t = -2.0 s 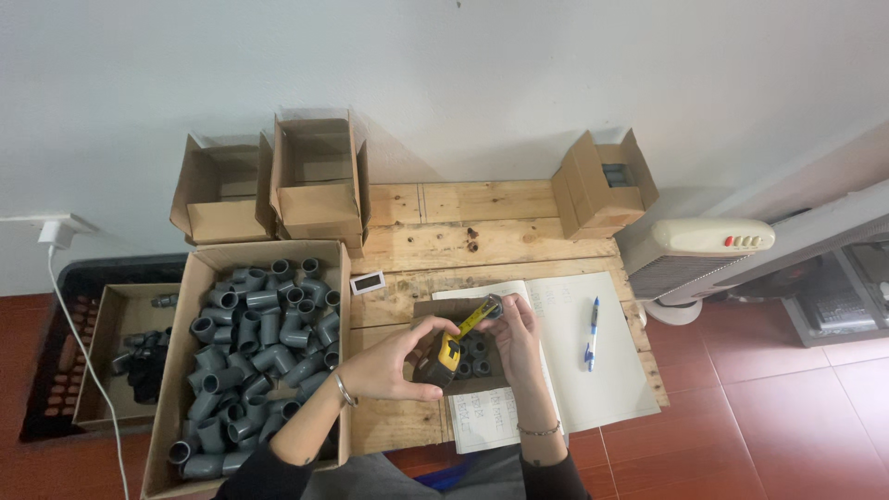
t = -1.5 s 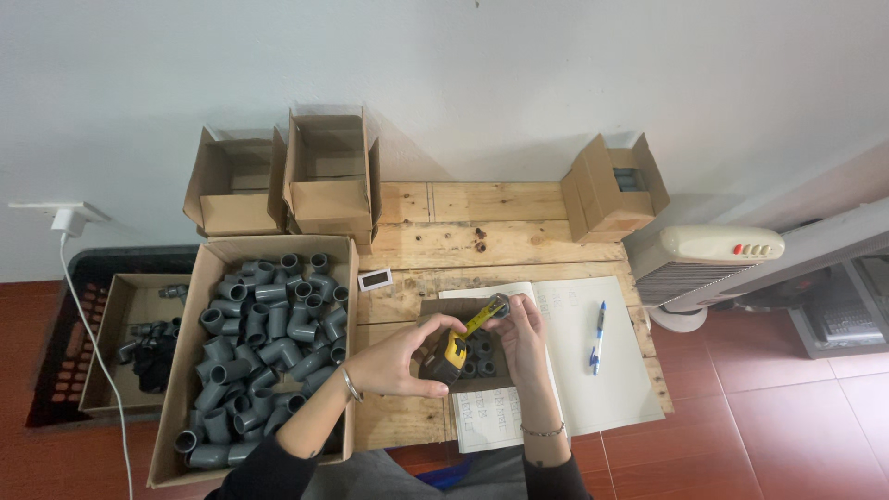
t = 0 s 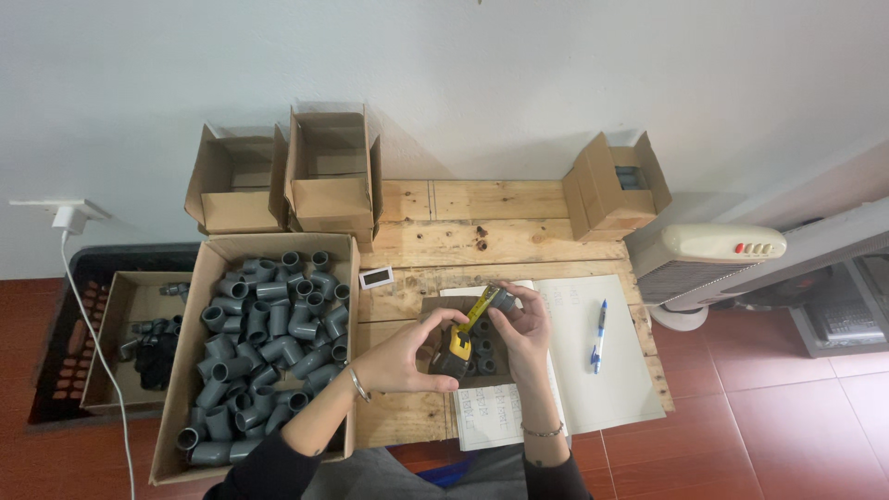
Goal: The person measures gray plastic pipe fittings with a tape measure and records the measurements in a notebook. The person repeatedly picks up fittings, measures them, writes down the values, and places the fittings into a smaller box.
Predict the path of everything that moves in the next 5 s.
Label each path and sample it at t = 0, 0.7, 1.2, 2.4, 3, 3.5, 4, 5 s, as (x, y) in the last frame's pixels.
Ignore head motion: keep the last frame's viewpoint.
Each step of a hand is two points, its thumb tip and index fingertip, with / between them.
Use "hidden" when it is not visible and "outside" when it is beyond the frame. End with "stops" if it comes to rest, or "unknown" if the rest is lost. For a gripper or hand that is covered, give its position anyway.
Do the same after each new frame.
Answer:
yellow and black tape measure: (451, 353) (451, 353) (452, 354) (451, 354) (450, 352) (441, 326) (409, 334) hidden
gray plastic elbow fitting: (503, 299) (503, 299) (506, 300) (503, 304) (503, 303) (504, 300) (510, 299) (507, 349)
left hand: (457, 388)/(467, 323) (455, 387)/(465, 323) (457, 387)/(464, 321) (457, 387)/(465, 325) (457, 385)/(464, 324) (450, 356)/(455, 300) (411, 353)/(409, 311) (409, 333)/(437, 292)
right hand: (490, 310)/(511, 290) (489, 311)/(510, 291) (497, 307)/(509, 288) (488, 309)/(505, 285) (487, 309)/(505, 284) (490, 306)/(509, 287) (510, 302)/(516, 280) (515, 354)/(514, 347)

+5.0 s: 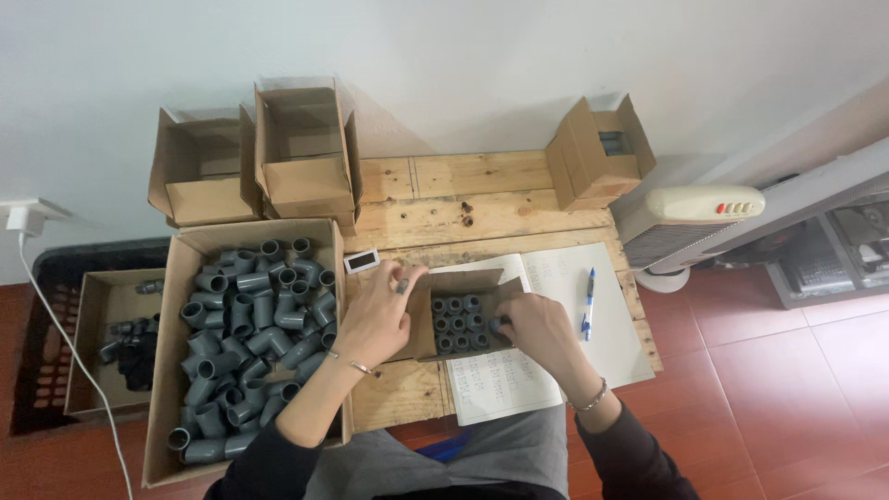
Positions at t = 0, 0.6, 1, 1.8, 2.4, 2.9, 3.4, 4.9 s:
blue and white pen: (588, 304) (588, 304) (588, 304) (588, 304) (595, 300) (602, 297) (594, 278) (575, 297)
left hand: (398, 315)/(425, 271) (448, 366)/(435, 351) (452, 358)/(441, 350) (482, 347)/(474, 342) (466, 316)/(458, 314) (450, 307)/(452, 302) (453, 310)/(454, 308) (451, 312)/(451, 311)
right hand: (507, 327)/(505, 321) (504, 339)/(504, 331) (504, 334)/(502, 331) (505, 336)/(506, 329) (572, 274)/(576, 267) (605, 274)/(596, 258) (566, 273)/(563, 275) (600, 288)/(580, 273)

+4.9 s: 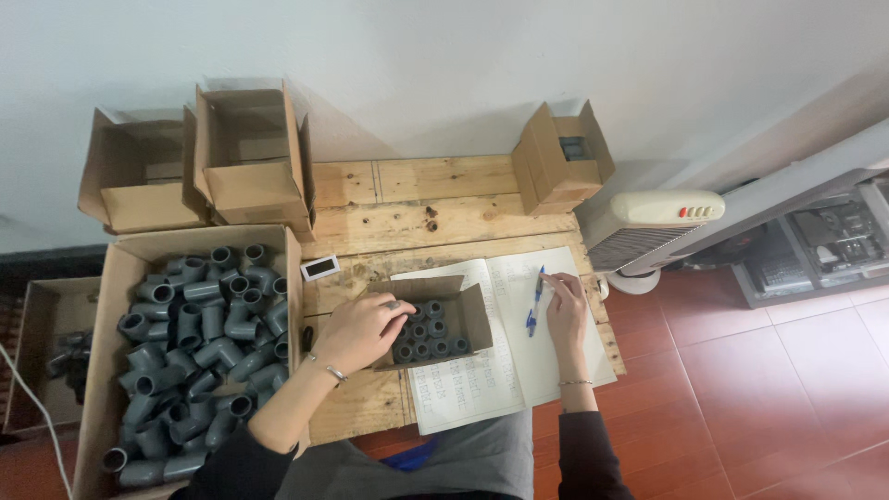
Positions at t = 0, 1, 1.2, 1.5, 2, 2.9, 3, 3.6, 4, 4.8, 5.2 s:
yellow and black tape measure: (341, 331) (341, 331) (341, 331) (341, 331) (341, 331) (341, 331) (356, 333) (354, 307) (380, 319) (394, 344) (394, 344)
gray plastic elbow fitting: hidden hidden hidden hidden (229, 398) (427, 286) (433, 281) (437, 282) stops
left hand: (404, 319)/(405, 318) (236, 428)/(233, 436) (238, 420)/(237, 423) (244, 416)/(246, 419) (242, 401)/(225, 407) (359, 314)/(346, 306) (353, 346)/(344, 321) (355, 319)/(340, 278) (388, 346)/(390, 283) (392, 377)/(408, 318) (395, 378)/(409, 319)
right hand: (560, 292)/(541, 277) (500, 290)/(480, 285) (486, 294)/(465, 293) (483, 300)/(463, 298) (480, 309)/(461, 305) (417, 303)/(426, 272) (422, 294)/(433, 268) (428, 297)/(439, 274) (429, 290)/(442, 267) (436, 291)/(447, 272) (436, 292)/(446, 273)

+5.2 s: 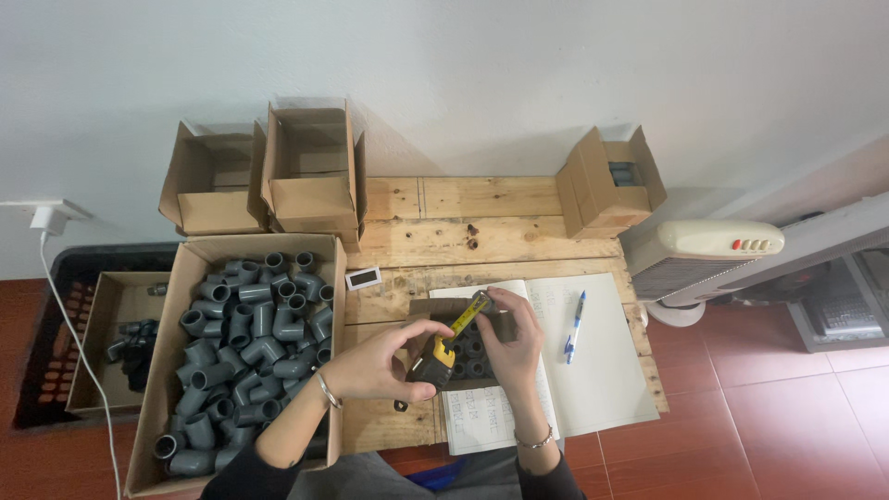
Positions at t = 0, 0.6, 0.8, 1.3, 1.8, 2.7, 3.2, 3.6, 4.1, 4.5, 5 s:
left hand: (434, 398)/(449, 339) (433, 395)/(448, 338) (433, 395)/(448, 338) (437, 404)/(451, 334) (435, 404)/(450, 336) (436, 406)/(451, 339) (437, 406)/(450, 336) (435, 408)/(452, 330) stops
right hand: (476, 313)/(488, 295) (476, 314)/(488, 296) (476, 314)/(488, 294) (484, 310)/(488, 288) (485, 310)/(486, 289) (483, 310)/(485, 289) (485, 310)/(486, 285) (502, 307)/(489, 288) stops

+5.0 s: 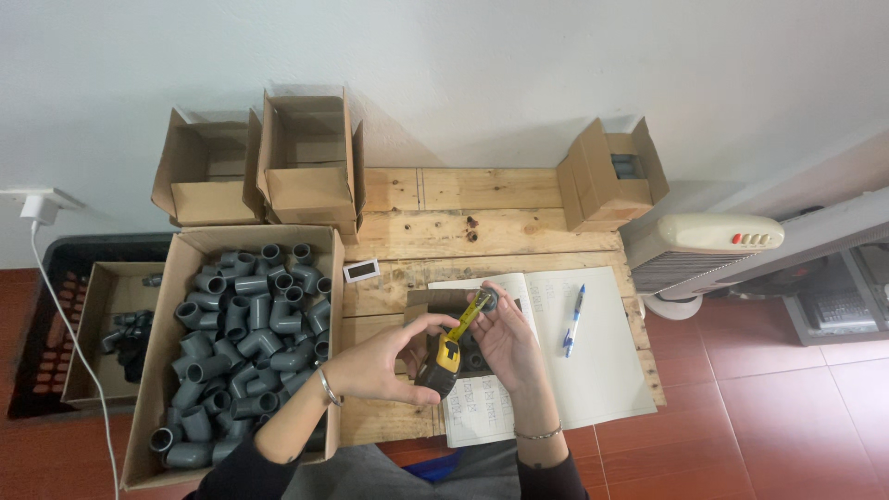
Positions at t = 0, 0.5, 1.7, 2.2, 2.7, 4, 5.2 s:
left hand: (438, 409)/(455, 327) (441, 400)/(452, 316) (443, 404)/(454, 322) (441, 404)/(456, 321) (441, 406)/(456, 325) (440, 397)/(452, 320) (437, 389)/(451, 314)
right hand: (501, 301)/(486, 284) (487, 305)/(501, 291) (477, 311)/(492, 286) stops

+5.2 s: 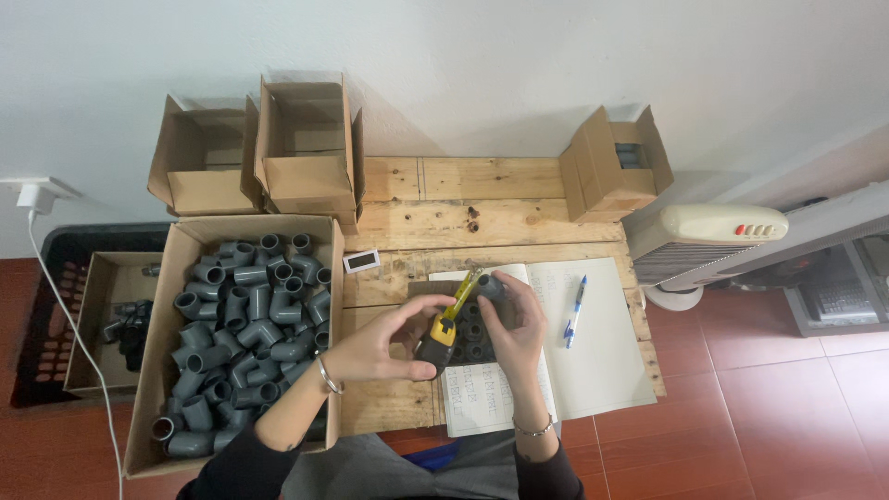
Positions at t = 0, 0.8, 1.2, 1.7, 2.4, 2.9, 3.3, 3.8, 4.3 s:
yellow and black tape measure: (436, 344) (388, 325) (383, 323) (375, 321) stops
blue and white pen: (575, 310) (575, 310) (575, 310) (575, 310) (575, 310) (575, 310) (577, 305) (594, 307) (594, 306)
gray plastic elbow fitting: (490, 287) (490, 290) (499, 315) (497, 325) hidden hidden hidden hidden hidden
left hand: (437, 378)/(451, 304) (380, 335)/(383, 308) (405, 304)/(416, 284) (462, 333)/(455, 339) (471, 330)/(469, 340) (477, 333)/(468, 335) stops
right hand: (481, 299)/(498, 273) (498, 295)/(498, 274) (489, 320)/(492, 309) (491, 334)/(498, 327) (495, 335)/(499, 326) (570, 295)/(588, 286) (576, 309)/(578, 285) (569, 294)/(569, 295) (573, 294)/(573, 295)

